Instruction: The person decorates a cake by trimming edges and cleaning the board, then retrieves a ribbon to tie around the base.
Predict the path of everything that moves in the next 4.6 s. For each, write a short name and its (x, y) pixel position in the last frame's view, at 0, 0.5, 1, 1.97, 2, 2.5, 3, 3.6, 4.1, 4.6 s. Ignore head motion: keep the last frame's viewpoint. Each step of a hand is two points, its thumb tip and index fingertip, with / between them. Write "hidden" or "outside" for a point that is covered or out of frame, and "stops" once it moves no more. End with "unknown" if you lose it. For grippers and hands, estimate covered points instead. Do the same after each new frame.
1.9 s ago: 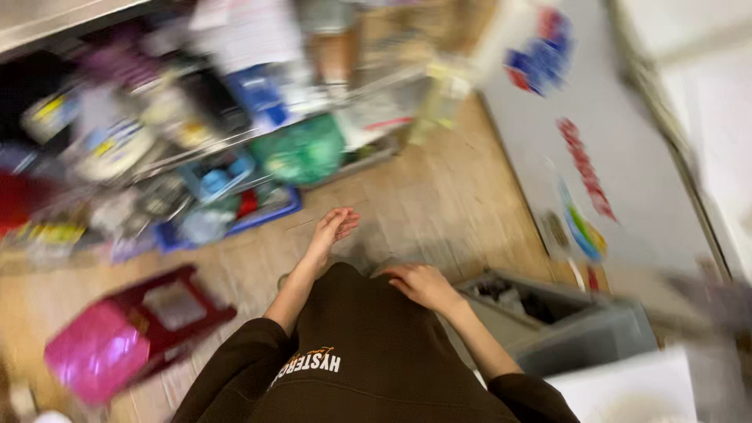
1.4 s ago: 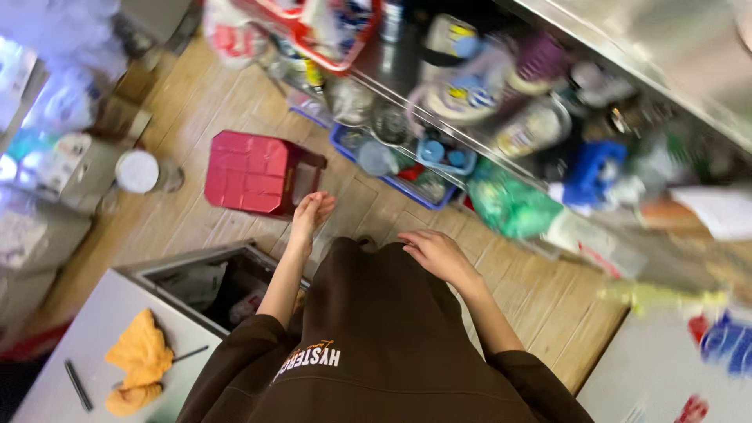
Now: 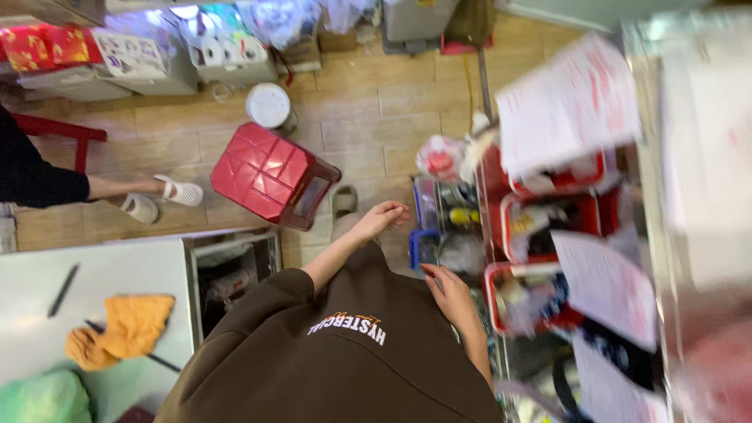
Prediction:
white spool of green printed ribbon: hidden hidden hidden hidden hidden (291, 2) outside (367, 25) (520, 75) (627, 151)
left hand: (399, 210)/(406, 210) (404, 193)/(409, 190) (417, 170)/(423, 168) (347, 75)/(347, 71) (347, 71)/(347, 69) (319, 9)/(317, 2) (322, 1)/outside (373, 37)/(366, 40) (509, 81)/(514, 39) (623, 147)/(642, 118)
right hand: (426, 278)/(425, 267) (467, 224)/(463, 213) (517, 147)/(511, 143) (508, 97)/(506, 94) (514, 96)/(511, 92) (511, 72)/(511, 65) (514, 81)/(513, 73) (468, 106)/(464, 100) (497, 127)/(501, 110) (565, 206)/(557, 208)

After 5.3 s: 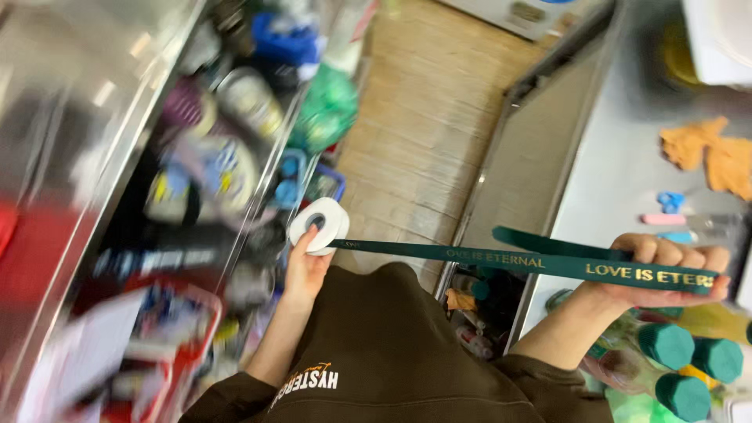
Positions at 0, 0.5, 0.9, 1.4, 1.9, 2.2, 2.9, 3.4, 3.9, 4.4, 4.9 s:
white spool of green printed ribbon: (318, 226) (417, 185) (526, 144) (622, 105) (641, 114) (687, 101) (712, 103) (689, 114) stops
left hand: (311, 230)/(313, 218) (395, 182)/(401, 178) (489, 146)/(487, 145) (600, 107)/(584, 103) (610, 121)/(605, 123) (636, 129)/(636, 138) (643, 143)/(665, 153) (681, 158)/(680, 158) (690, 150)/(690, 147) (686, 152)/(685, 140) (698, 149)/(698, 138)
right hand: (731, 284)/(689, 288) outside outside (626, 168)/(625, 166) (616, 141)/(619, 144) (641, 129)/(641, 132) (656, 176)/(657, 174) (670, 219)/(675, 219) (691, 219)/(699, 221) (691, 221)/(698, 226) (707, 218)/(710, 225)

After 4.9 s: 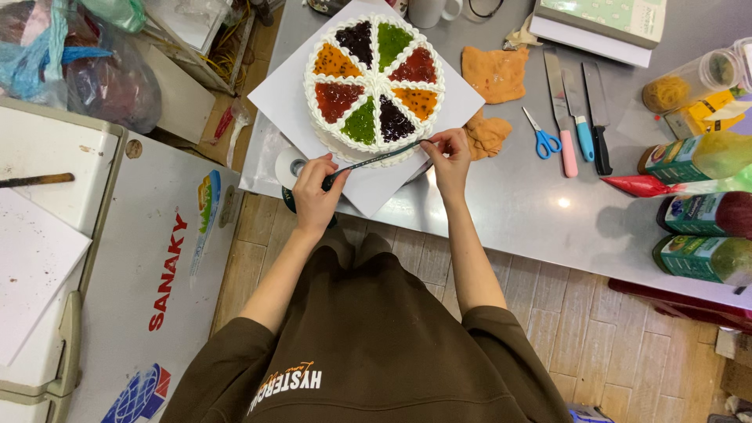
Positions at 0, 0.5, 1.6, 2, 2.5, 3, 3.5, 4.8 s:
left hand: (346, 172)/(332, 174) (346, 173)/(332, 176) (351, 191)/(334, 190) (321, 183)/(307, 186) (310, 186)/(297, 190) (297, 182)/(288, 187) (298, 171)/(289, 170) (309, 159)/(297, 156)
right hand: (422, 143)/(431, 144) (440, 137)/(454, 128) (389, 212)/(395, 184) (408, 197)/(416, 172) (366, 230)/(361, 203) (414, 206)/(415, 187) (438, 170)/(463, 142) (432, 178)/(440, 142)

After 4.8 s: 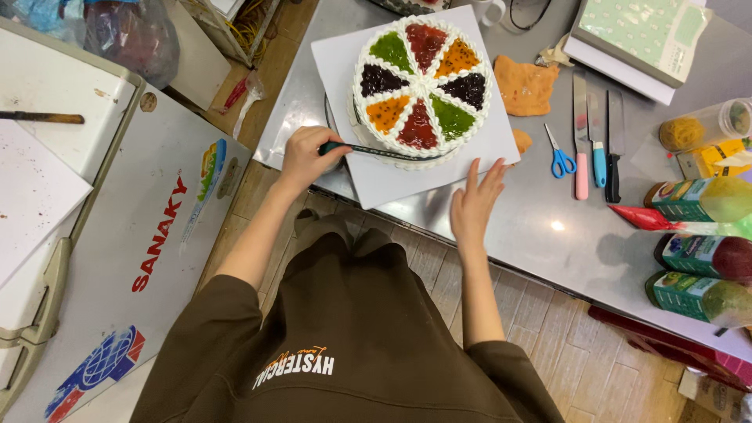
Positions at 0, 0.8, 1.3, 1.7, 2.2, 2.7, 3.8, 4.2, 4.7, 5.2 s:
white spool of green printed ribbon: hidden hidden (355, 135) (347, 134) (330, 138) (319, 132) (323, 141) (329, 150) stops
blue-handled scissors: (559, 157) (559, 157) (555, 172) (543, 205) (408, 218) (401, 195) (405, 197) (415, 229) (419, 231) (379, 233)
left hand: (350, 150)/(337, 145) (370, 150)/(360, 148) (368, 162)/(367, 156) (374, 160)/(370, 156) (375, 176)/(379, 169) (376, 179)/(375, 174) (375, 182)/(373, 184) (403, 164)/(347, 108) (396, 148)/(347, 92) (348, 139)/(292, 103)
right hand: (462, 189)/(478, 156) (519, 203)/(534, 180) (552, 179)/(563, 176) (540, 210)/(545, 200) (404, 233)/(398, 220) (394, 201)/(391, 200) (390, 207)/(392, 198) (401, 245)/(412, 183) (406, 249)/(416, 183) (374, 253)/(385, 188)

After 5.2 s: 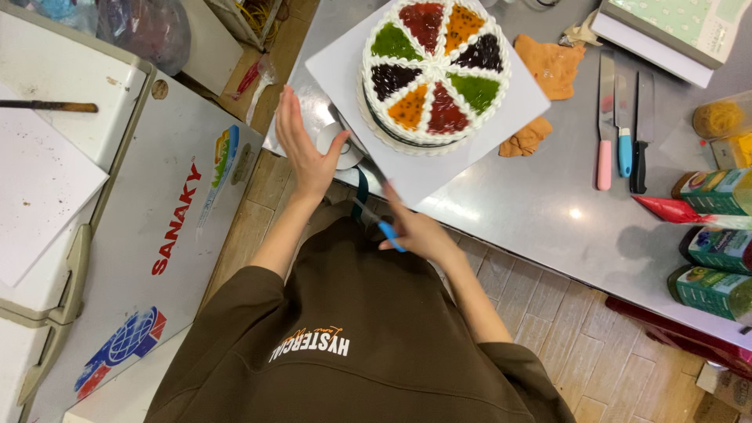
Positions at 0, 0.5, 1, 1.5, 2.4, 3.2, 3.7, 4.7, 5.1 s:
white spool of green printed ribbon: (340, 146) (340, 146) (340, 146) (340, 146) (340, 146) (300, 155) (292, 152) (319, 158) (302, 169)
fruit-topped cake on square white board: (435, 71) (435, 71) (420, 75) (420, 73) (443, 78) (437, 71) stops
blue-handled scissors: (385, 229) (481, 220) (516, 216) stops
left hand: (352, 132)/(292, 97) (313, 146)/(272, 120) (346, 168)/(335, 153) (319, 137)/(323, 124) (338, 131)/(340, 120) (334, 172)/(312, 150) (323, 171)/(316, 158) (349, 191)/(342, 173) (407, 234)/(419, 229)
right hand: (381, 251)/(391, 183) (480, 227)/(488, 213) (500, 213)/(502, 200) (439, 185)/(427, 176) (457, 189)/(446, 180) (342, 192)/(353, 186) (347, 178)/(358, 166) (471, 259)/(473, 273) (432, 251)/(451, 269)

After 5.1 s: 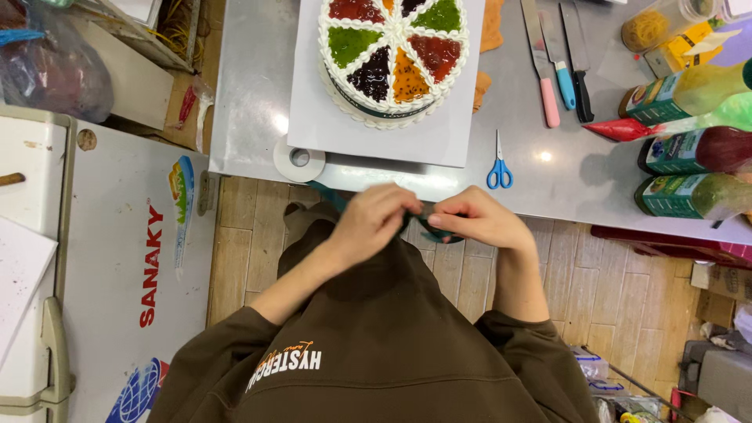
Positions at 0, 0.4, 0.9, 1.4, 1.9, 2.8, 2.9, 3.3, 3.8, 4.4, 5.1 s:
white spool of green printed ribbon: (300, 157) (301, 167) (296, 171) (317, 181) (317, 178) (323, 171) stops
left hand: (406, 211)/(416, 203) (420, 214)/(414, 224) (400, 208)/(393, 217) (353, 182)/(369, 187) (385, 178)/(392, 167) (376, 199)/(381, 170) (377, 202)/(382, 175) (387, 209)/(394, 178) (391, 204)/(399, 175) (386, 200)/(396, 168) (389, 193)/(387, 170)
right hand: (435, 221)/(457, 234) (481, 214)/(474, 227) (583, 222)/(554, 231) (456, 175)/(440, 180) (432, 179)/(430, 176) (393, 183)/(390, 164) (388, 186)/(390, 163) (386, 197)/(389, 153) (391, 193)/(397, 152) (398, 186)/(398, 165) (408, 175)/(406, 173)

